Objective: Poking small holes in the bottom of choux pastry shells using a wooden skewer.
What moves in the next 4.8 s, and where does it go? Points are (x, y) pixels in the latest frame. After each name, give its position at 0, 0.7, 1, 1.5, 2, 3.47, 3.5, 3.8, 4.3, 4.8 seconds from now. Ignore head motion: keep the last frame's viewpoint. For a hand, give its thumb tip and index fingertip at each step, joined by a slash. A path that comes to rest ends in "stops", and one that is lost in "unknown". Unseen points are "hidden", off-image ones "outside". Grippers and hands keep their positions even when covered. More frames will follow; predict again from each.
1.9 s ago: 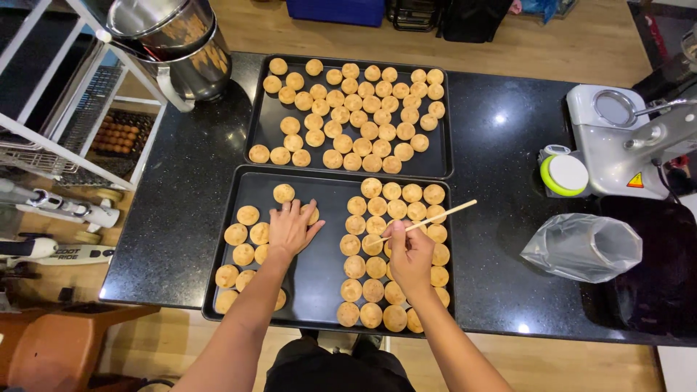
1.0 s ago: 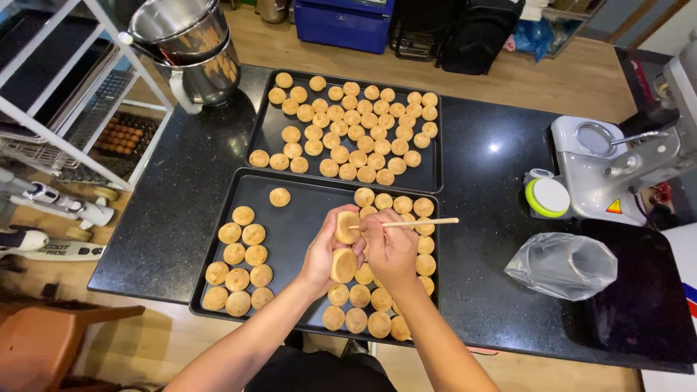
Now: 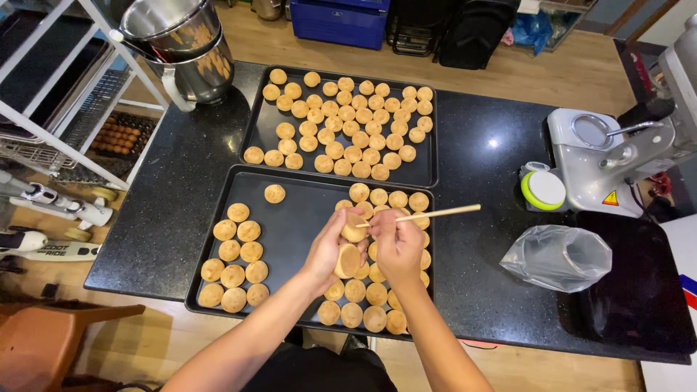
wooden skewer: (420, 216) (410, 216) (386, 228) (401, 231) (443, 239) (414, 227) (418, 227) (416, 231) (403, 229) (409, 210)
choux pastry shell: (354, 228) (349, 237) (341, 228) (330, 215) (342, 183) (339, 188) stops
choux pastry shell: (348, 260) (347, 263) (338, 258) (347, 250) (386, 254) hidden hidden (326, 202) stops
choux pastry shell: (274, 194) (274, 194) (274, 194) (274, 194) (274, 194) (274, 194) (274, 194) (274, 202) (275, 217) (315, 209)
choux pastry shell: (248, 231) (248, 231) (248, 231) (248, 231) (248, 231) (248, 231) (248, 231) (248, 231) (282, 232) (319, 233)
left hand: (341, 210)/(363, 213) (340, 217)/(358, 218) (328, 212)/(349, 215) (324, 198)/(327, 202) (348, 181)/(334, 171) (335, 194)/(323, 192) (337, 193)/(324, 190) (304, 185)/(285, 167) (286, 219)/(266, 200) (299, 199)/(315, 202)
right hand: (385, 213)/(375, 222) (368, 222)/(364, 225) (358, 233)/(351, 244) (376, 228)/(360, 237) (423, 231)/(405, 240) (386, 226)/(378, 239) (386, 227)/(378, 240) (393, 229)/(382, 241) (382, 228)/(370, 240) (379, 211)/(368, 223)

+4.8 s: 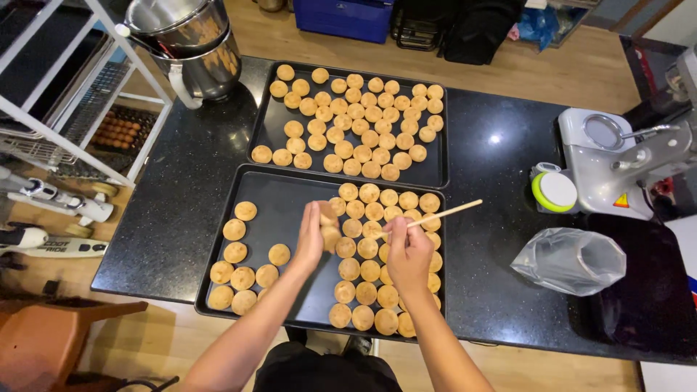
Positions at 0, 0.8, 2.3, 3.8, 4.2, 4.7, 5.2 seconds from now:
wooden skewer: (429, 219) (420, 234) (418, 235) (390, 240) (397, 239) stops
choux pastry shell: (326, 212) (343, 233) (358, 235) (331, 225) stops
choux pastry shell: (330, 236) (342, 261) (354, 267) (345, 253) (335, 246) (323, 239) (324, 242)
left hand: (313, 203)/(329, 206) (321, 217)/(355, 225) (346, 217)/(373, 235) (317, 212)/(331, 220) (343, 215)/(320, 212) (327, 250)/(313, 238) (292, 253)/(277, 236)
right hand: (399, 219)/(387, 231) (381, 221)/(369, 231) (380, 230)/(372, 238) (363, 234)/(351, 246) (374, 235)/(364, 244) stops

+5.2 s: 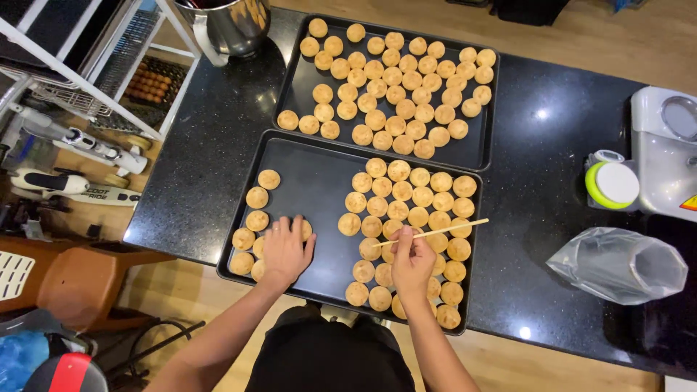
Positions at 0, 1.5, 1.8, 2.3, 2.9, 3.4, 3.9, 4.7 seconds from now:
wooden skewer: (431, 233) (492, 255) (460, 233) (453, 216) (448, 257) (415, 239) (445, 250) (431, 214)
choux pastry shell: (304, 230) (377, 230) (383, 233) (384, 228) (385, 222) (376, 221) (350, 165) (355, 166)
choux pastry shell: hidden (374, 264) (378, 269) (386, 270) (379, 254) hidden hidden (340, 186)
left hand: (314, 236)/(299, 218) (360, 218)/(395, 221) (368, 223)/(398, 226) (389, 232)/(402, 230) (370, 213)/(400, 216) (366, 219)/(380, 220) (359, 167)/(343, 154) (310, 171)/(295, 151)
right hand: (405, 229)/(393, 241) (429, 234)/(418, 239) (409, 232)/(401, 240) (409, 229)/(404, 230) (406, 252)/(397, 258) (386, 249)/(382, 257) (419, 244)/(406, 257) (405, 213)/(393, 226)

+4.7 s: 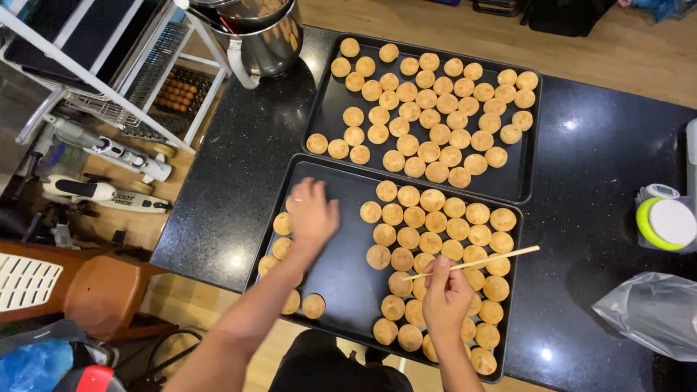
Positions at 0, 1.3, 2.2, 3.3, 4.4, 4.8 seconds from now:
wooden skewer: (470, 264) (505, 304) outside (479, 317) (488, 311) (539, 339)
choux pastry shell: (292, 204) (410, 280) (418, 276) hidden (379, 314) hidden
choux pastry shell: (283, 223) (404, 325) (415, 315) hidden (374, 356) (374, 356)
choux pastry shell: (282, 247) (282, 247) (282, 247) (282, 247) (352, 268) (389, 279)
choux pastry shell: (295, 327) (295, 327) (295, 327) (295, 327) (363, 330) (387, 331)
left hand: (335, 203)/(320, 183) (392, 274)/(427, 273) (401, 268)/(433, 270) (360, 268)/(359, 261) (329, 254)/(317, 241) (371, 272)/(405, 274)
right hand: (441, 260)/(426, 273) (446, 294)/(432, 301) (527, 368)/(499, 368) (453, 309)/(433, 317) (459, 306)/(440, 319) (480, 312)/(457, 318)

